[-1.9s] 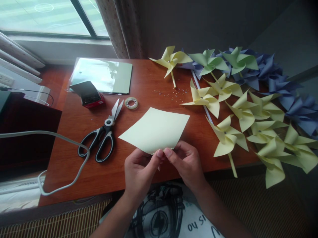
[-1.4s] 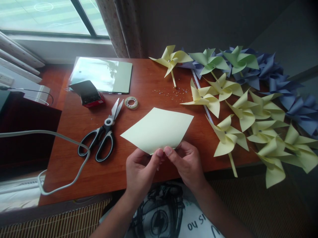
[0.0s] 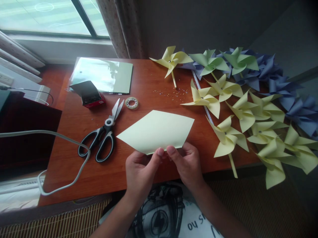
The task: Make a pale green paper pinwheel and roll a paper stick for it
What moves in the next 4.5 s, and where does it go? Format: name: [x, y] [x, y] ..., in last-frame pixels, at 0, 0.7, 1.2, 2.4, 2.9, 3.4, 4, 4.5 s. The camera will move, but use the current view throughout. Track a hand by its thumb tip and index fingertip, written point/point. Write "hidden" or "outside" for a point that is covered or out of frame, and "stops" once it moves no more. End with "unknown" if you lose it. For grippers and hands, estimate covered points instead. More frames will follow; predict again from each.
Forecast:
pale green paper for the stick: [156, 132] [152, 128] [163, 124] [155, 118] [157, 112] [157, 114] [157, 112] [161, 111]
left hand: [162, 150]/[161, 151] [160, 150]/[159, 148] [162, 150]/[159, 149] [158, 143]/[154, 144] [153, 139]/[151, 141] [149, 135]/[147, 137] [151, 136]/[148, 137] [155, 140]/[150, 136]
right hand: [166, 148]/[164, 149] [165, 149]/[165, 147] [166, 146]/[165, 146] [163, 143]/[163, 142] [163, 140]/[163, 142] [177, 135]/[181, 134] [166, 133]/[168, 135] [170, 132]/[172, 134]

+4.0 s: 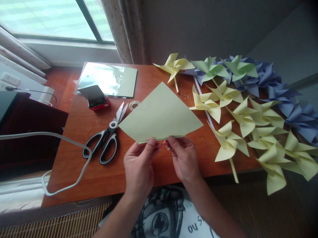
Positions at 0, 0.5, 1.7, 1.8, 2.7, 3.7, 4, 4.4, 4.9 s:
left hand: [155, 139]/[151, 140] [158, 143]/[154, 140] [158, 136]/[151, 134] [157, 136]/[150, 133] [158, 135]/[150, 132] [155, 133]/[149, 133] [157, 134]/[150, 135] [155, 131]/[149, 134] [161, 134]/[150, 130]
right hand: [169, 137]/[170, 138] [173, 135]/[175, 138] [171, 133]/[174, 132] [171, 133]/[174, 132] [171, 130]/[174, 131] [175, 130]/[176, 132] [176, 129]/[176, 130] [177, 132]/[177, 133] [178, 128]/[178, 130]

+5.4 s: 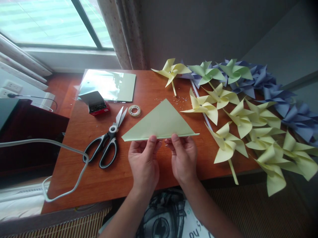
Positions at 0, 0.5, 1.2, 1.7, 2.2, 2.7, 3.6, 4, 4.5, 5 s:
pale green paper for the stick: [162, 124] [162, 124] [162, 128] [164, 130] [164, 129] [162, 131] [164, 136] [164, 139] stops
left hand: [155, 135]/[147, 134] [157, 138]/[149, 134] [154, 136]/[147, 134] [156, 137]/[147, 135] [157, 138]/[150, 136] [155, 136]/[147, 135] [158, 139]/[151, 140] [157, 140]/[152, 144] [158, 139]/[154, 145] [161, 141]/[154, 143]
right hand: [173, 134]/[174, 133] [174, 132]/[176, 133] [173, 134]/[174, 133] [171, 136]/[172, 133] [172, 134]/[172, 135] [168, 137]/[169, 136] [169, 135]/[173, 135] [169, 137]/[172, 138] [169, 141]/[172, 140] [171, 139]/[171, 139]

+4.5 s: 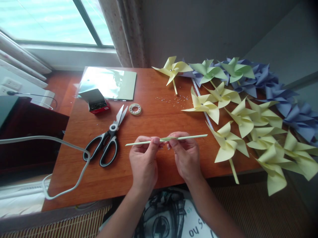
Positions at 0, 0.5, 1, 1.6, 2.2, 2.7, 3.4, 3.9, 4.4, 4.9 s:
pale green paper for the stick: [165, 139] [166, 139] [166, 141] [165, 139] [175, 140] [172, 143] [171, 140] [169, 138] [166, 140] [160, 137]
left hand: [159, 137]/[154, 143] [161, 139]/[155, 141] [160, 136]/[154, 144] [161, 139]/[157, 140] [157, 150]/[158, 145] [175, 145]/[174, 151] [174, 143]/[171, 150] [174, 141]/[170, 147] [170, 141]/[168, 150] [162, 138]/[160, 149]
right hand: [170, 140]/[173, 138] [172, 138]/[172, 138] [172, 139]/[170, 141] [174, 137]/[172, 142] [172, 134]/[176, 146] [170, 135]/[176, 145] [167, 135]/[176, 142] [170, 133]/[172, 137] [165, 140]/[169, 139] [159, 141]/[161, 138]

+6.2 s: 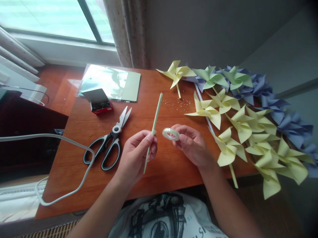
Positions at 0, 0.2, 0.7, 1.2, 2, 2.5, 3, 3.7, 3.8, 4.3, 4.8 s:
pale green paper for the stick: [153, 132] [154, 130] [161, 132] [163, 134] [159, 134] [160, 134] [156, 134] [165, 138] [166, 138] [161, 139] [163, 139]
small roll of clear tape: [171, 134] [174, 138] [174, 137] [173, 139] [166, 137] [167, 139] [169, 140] [176, 141] [175, 140] [169, 136] [172, 141]
left hand: [157, 134]/[156, 143] [158, 132]/[159, 139] [164, 133]/[164, 140] [165, 134]/[166, 142] [162, 132]/[166, 137] [162, 134]/[164, 141] [159, 131]/[161, 141] [171, 137]/[168, 147] [171, 137]/[169, 146] [166, 135]/[166, 142] [167, 137]/[168, 144]
right hand: [178, 137]/[175, 136] [184, 141]/[178, 140] [180, 137]/[174, 136] [175, 140]/[170, 142] [172, 140]/[170, 134] [165, 149]/[166, 131] [167, 150]/[168, 132] [178, 144]/[174, 144] [175, 145]/[173, 141] [166, 147]/[165, 140] [172, 144]/[168, 150]

